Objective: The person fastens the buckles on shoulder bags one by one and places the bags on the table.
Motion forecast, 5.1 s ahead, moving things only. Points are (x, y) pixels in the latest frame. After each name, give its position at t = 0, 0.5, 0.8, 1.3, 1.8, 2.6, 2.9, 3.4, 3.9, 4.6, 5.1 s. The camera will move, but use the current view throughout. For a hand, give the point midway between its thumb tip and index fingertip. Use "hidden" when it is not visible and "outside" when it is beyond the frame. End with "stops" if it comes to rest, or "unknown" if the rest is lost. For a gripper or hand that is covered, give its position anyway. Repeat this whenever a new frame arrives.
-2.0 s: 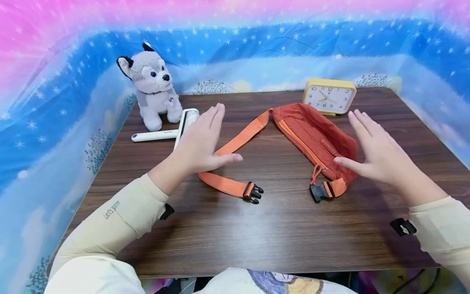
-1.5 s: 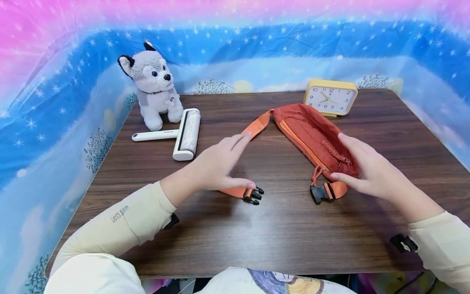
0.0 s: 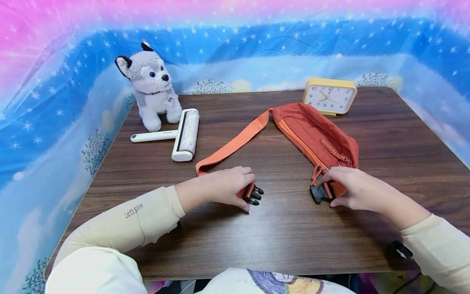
left hand: (247, 195) (243, 194) (242, 195) (242, 195) (242, 191) (244, 183) (245, 181) (246, 176) (249, 175) (251, 174) (253, 175)
right hand: (316, 192) (315, 193) (314, 193) (314, 192) (316, 189) (316, 184) (314, 183) (310, 181) (308, 180) (305, 179) (303, 181)

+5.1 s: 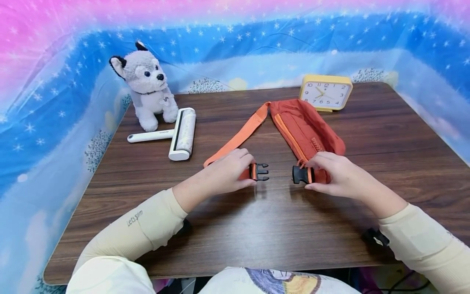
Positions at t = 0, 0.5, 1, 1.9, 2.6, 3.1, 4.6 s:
right hand: (300, 177) (297, 177) (295, 178) (292, 176) (292, 176) (291, 176) (286, 177)

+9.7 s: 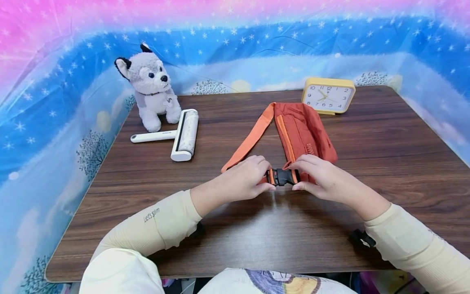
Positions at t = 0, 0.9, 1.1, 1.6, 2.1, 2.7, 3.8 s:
left hand: (266, 179) (268, 180) (268, 180) (268, 180) (264, 186) (262, 193) (264, 194)
right hand: (285, 177) (285, 178) (285, 178) (284, 179) (280, 185) (276, 193) (280, 198)

